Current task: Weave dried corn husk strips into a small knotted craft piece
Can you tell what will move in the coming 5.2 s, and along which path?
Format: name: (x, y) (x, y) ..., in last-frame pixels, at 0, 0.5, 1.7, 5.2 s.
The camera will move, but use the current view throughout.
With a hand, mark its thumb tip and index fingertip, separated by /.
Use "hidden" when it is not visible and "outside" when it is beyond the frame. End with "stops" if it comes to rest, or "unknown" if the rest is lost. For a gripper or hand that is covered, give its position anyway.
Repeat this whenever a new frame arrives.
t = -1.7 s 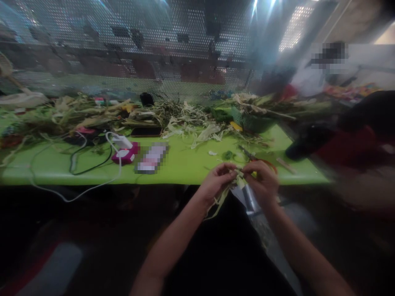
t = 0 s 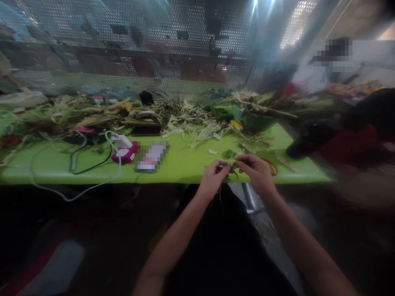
left hand: (232, 165)/(229, 167) (233, 166)/(228, 166) (234, 173)/(232, 171) (208, 135)/(206, 132)
right hand: (236, 162)/(236, 160) (234, 166)/(235, 167) (239, 157)/(241, 158) (249, 152)/(251, 156)

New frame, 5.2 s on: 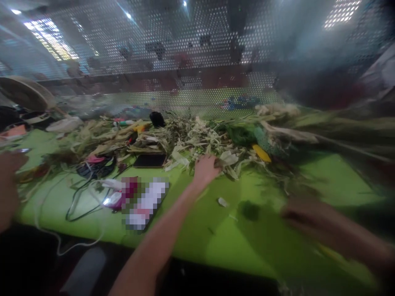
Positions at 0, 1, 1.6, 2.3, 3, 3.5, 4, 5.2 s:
pale dried corn husk leaf: (223, 160) (233, 164) (227, 168) (228, 160) (227, 172) (228, 170) (227, 164) (229, 166)
left hand: (220, 168)/(218, 162) (232, 187)/(225, 176) (224, 187)/(227, 181) (227, 190)/(225, 183) (211, 175)/(210, 170) (226, 188)/(227, 183) (227, 187)/(223, 184) (229, 191)/(225, 188)
right hand: (284, 217)/(286, 222) (233, 183)/(238, 177) (238, 194)/(228, 187) (232, 188)/(236, 181) (240, 182)/(244, 181) (231, 189)/(235, 184) (229, 191)/(232, 190) (235, 188)/(236, 187)

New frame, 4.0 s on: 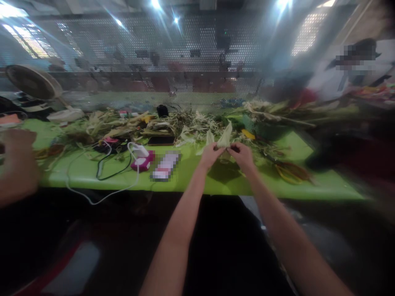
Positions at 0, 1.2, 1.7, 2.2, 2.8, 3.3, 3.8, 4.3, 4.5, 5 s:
pale dried corn husk leaf: (225, 138) (226, 140) (251, 147) (236, 141) (228, 142) (228, 142) (227, 142) (228, 146) (237, 146) (250, 138)
left hand: (226, 148)/(223, 149) (228, 149)/(224, 150) (173, 136)/(175, 137) (216, 146)/(216, 146) (226, 148)/(224, 148) (226, 148)/(223, 148) (225, 149)/(222, 151) (229, 149)/(226, 151) (210, 138)/(207, 139) (179, 125)/(175, 123)
right hand: (228, 149)/(229, 150) (231, 150)/(232, 150) (254, 138)/(254, 144) (233, 145)/(235, 146) (227, 148)/(230, 147) (227, 150)/(229, 152) (227, 151)/(231, 152) (231, 150)/(233, 151) (236, 146)/(238, 148) (243, 141)/(244, 145)

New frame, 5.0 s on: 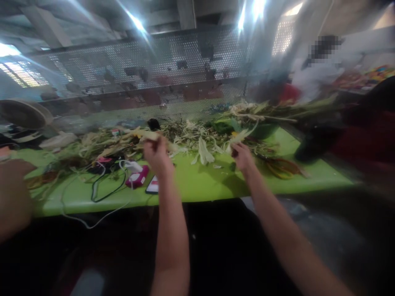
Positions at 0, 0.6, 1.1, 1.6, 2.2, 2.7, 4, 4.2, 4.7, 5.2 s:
pale dried corn husk leaf: (238, 141) (221, 143) (229, 141) (218, 148) (216, 144) (215, 143) (218, 144) (231, 142) (234, 135) (210, 142)
left hand: (166, 138)/(162, 136) (217, 161)/(220, 147) (206, 158)/(202, 155) (211, 152)/(209, 148) (215, 153)/(213, 152) (217, 154)/(215, 153) (218, 152)/(215, 153) (184, 137)/(183, 137) (198, 145)/(190, 141) (222, 147)/(223, 150)
right hand: (231, 144)/(234, 147) (218, 154)/(220, 151) (226, 150)/(225, 148) (220, 150)/(221, 150) (219, 152)/(220, 151) (217, 154)/(219, 154) (224, 154)/(226, 155) (229, 147)/(231, 150) (225, 146)/(226, 146) (211, 160)/(214, 158)

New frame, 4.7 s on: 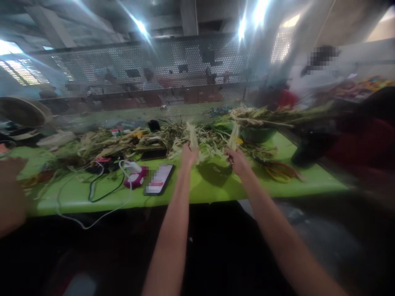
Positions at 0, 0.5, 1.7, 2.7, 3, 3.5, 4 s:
pale dried corn husk leaf: (233, 139) (210, 145) (207, 159) (207, 159) (215, 152) (214, 151) (210, 154)
left hand: (197, 148)/(190, 144) (222, 150)/(222, 153) (198, 143)/(203, 143) (199, 148)/(205, 145) (205, 150)/(209, 147) (213, 155)/(216, 154) (212, 153)/(216, 154)
right hand: (224, 149)/(225, 150) (210, 162)/(213, 161) (211, 160)/(213, 165) (209, 165)/(215, 167) (214, 157)/(217, 158) (214, 157)/(218, 159) (212, 158)/(218, 162)

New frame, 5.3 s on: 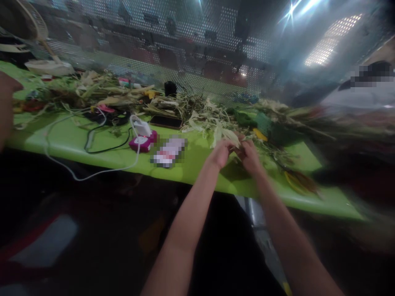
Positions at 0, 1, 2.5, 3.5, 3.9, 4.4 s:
pale dried corn husk leaf: (232, 138) (230, 148) (228, 147) (247, 145) (258, 159) (269, 160)
left hand: (236, 142)/(239, 134) (222, 131)/(225, 133) (221, 130)/(224, 135) (234, 134)/(239, 139) (265, 178)/(263, 186) (265, 168)/(261, 174)
right hand: (235, 149)/(237, 150) (234, 150)/(237, 151) (228, 154)/(230, 156) (250, 147)/(251, 146) (268, 156)/(267, 154) (274, 166)/(274, 155)

